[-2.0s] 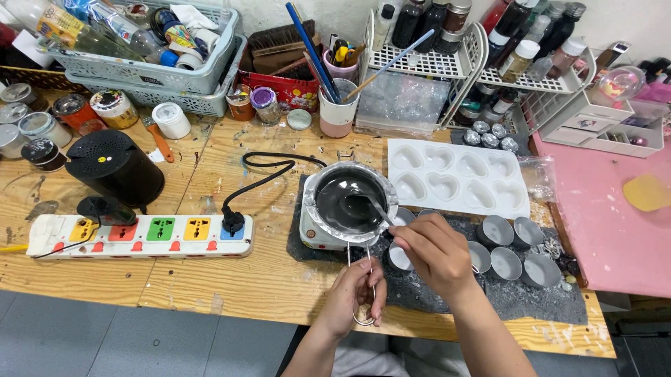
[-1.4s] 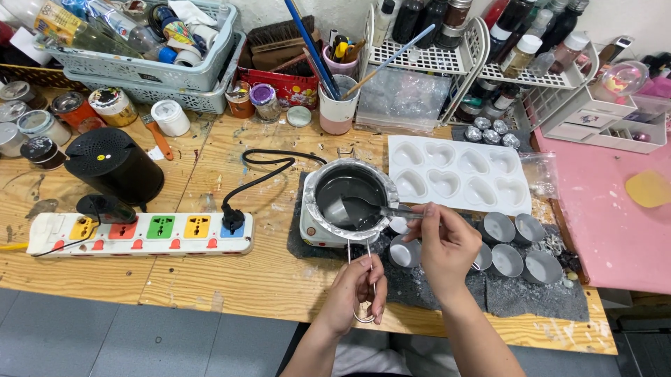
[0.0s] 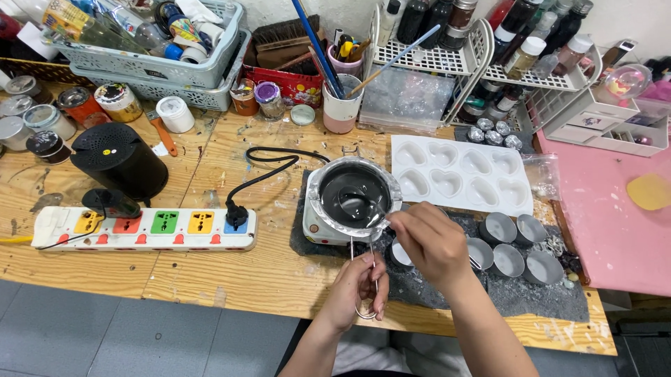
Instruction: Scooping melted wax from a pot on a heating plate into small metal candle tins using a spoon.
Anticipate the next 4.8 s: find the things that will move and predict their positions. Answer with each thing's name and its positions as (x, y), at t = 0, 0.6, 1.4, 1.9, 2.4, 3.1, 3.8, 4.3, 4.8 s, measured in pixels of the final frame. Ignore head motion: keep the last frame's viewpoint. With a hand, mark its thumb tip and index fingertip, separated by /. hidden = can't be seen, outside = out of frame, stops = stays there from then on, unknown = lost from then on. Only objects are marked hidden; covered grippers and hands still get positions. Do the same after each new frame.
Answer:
metal spoon: (377, 217) (397, 195) stops
small metal candle tin: hidden (355, 193) (338, 203) (338, 203) (338, 203) (338, 203) (366, 215) (371, 217) (373, 216)
metal tweezers: (474, 263) (474, 263) (474, 263) (447, 233) (422, 205) (367, 182) (396, 236) (405, 239) (407, 240)
right hand: (395, 219)/(396, 214) (455, 185)/(436, 189) (447, 194)/(449, 175) (459, 241)/(465, 232) (418, 206)/(419, 193) (356, 188)/(359, 175) (401, 246)/(402, 262) (407, 246)/(406, 266) (408, 246)/(409, 266)

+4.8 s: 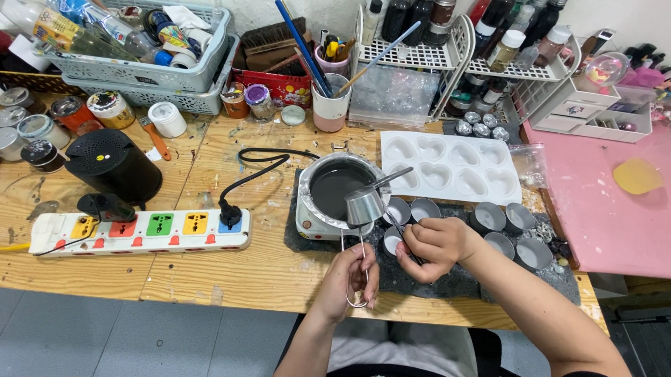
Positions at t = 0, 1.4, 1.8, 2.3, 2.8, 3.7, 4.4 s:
small metal candle tin: (364, 206) (366, 207) (366, 207) (368, 206) (373, 202) (369, 208) (422, 184)
metal tweezers: (396, 225) (400, 230) (401, 230) (402, 230) (405, 228) (402, 229) (476, 171)
right hand: (399, 233)/(400, 251) (401, 233)/(401, 251) (402, 233)/(403, 249) (402, 234)/(403, 248) (407, 230)/(408, 245) (403, 234)/(405, 250) (468, 168)/(472, 160)

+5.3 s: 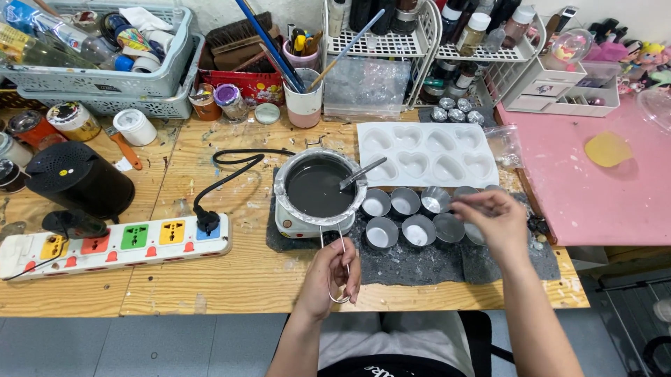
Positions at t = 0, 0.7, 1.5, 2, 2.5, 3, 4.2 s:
metal spoon: (361, 173) (361, 173) (353, 173) (349, 186) (357, 166) (353, 192) (361, 190)
metal tweezers: (467, 207) (417, 212) (416, 229) stops
right hand: (462, 204)/(468, 198) (414, 218)/(426, 220) (367, 175)/(358, 170) (388, 168)/(373, 174) (390, 170)/(380, 168) (390, 171)/(376, 178) (404, 168)/(389, 179)

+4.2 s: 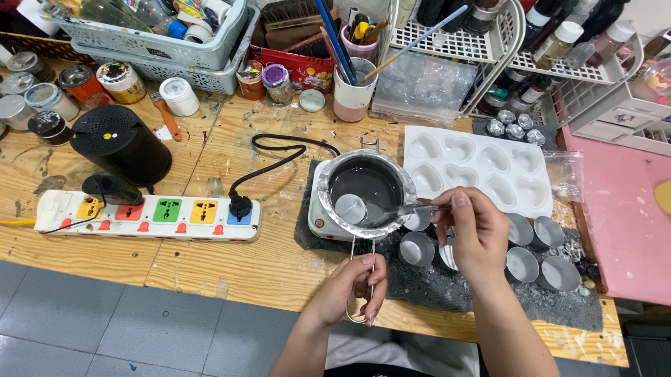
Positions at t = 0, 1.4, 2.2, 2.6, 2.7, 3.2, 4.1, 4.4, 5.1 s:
metal spoon: (404, 209) (403, 189) (396, 216) (396, 217) (398, 217) (393, 224) (398, 211) (397, 209) (519, 241)
right hand: (458, 195)/(437, 203) (452, 198)/(439, 198) (443, 214)/(423, 218) (462, 213)/(438, 218) (468, 217)/(444, 220) (450, 252)/(434, 248) (461, 200)/(439, 207) (463, 192)/(442, 198) (601, 261)/(573, 255)

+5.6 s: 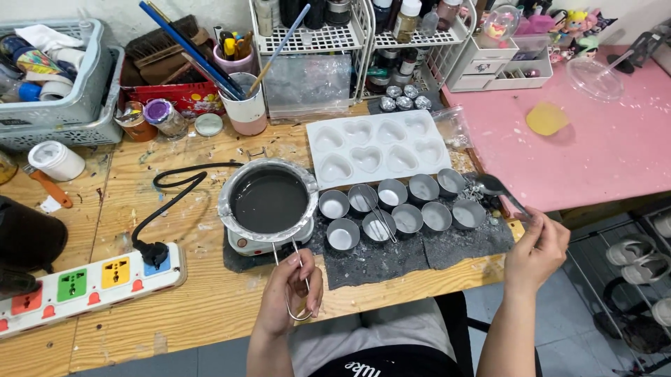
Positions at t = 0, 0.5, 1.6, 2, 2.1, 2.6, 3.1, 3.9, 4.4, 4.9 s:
metal spoon: (512, 199) (382, 174) (311, 188) (309, 194) (311, 201) (305, 195) (303, 186) (303, 195) (305, 195) (300, 203)
left hand: (292, 253)/(302, 277) (294, 261)/(309, 269) (280, 263)/(301, 274) stops
right hand: (542, 219)/(532, 215) (451, 199)/(431, 193) (350, 166)/(337, 177) (326, 189)/(321, 193) (330, 184)/(324, 195) (346, 165)/(333, 179) (322, 183)/(318, 185) (343, 169)/(330, 181) (329, 188)/(324, 194) (345, 177)/(332, 191)

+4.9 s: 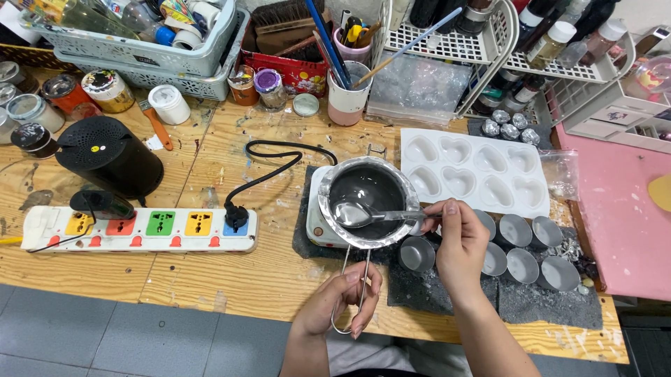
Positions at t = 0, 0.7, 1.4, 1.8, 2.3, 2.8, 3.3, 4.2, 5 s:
metal spoon: (390, 216) (397, 212) (407, 216) (398, 218) (393, 211) (395, 224) (387, 242) (440, 224) (644, 278)
right hand: (450, 204)/(427, 213) (435, 203)/(416, 207) (428, 219)/(420, 216) (445, 208)/(422, 215) (449, 205)/(427, 211) (459, 230)/(438, 230) (431, 284)/(419, 272) (516, 234)/(492, 231) (667, 312)/(652, 305)

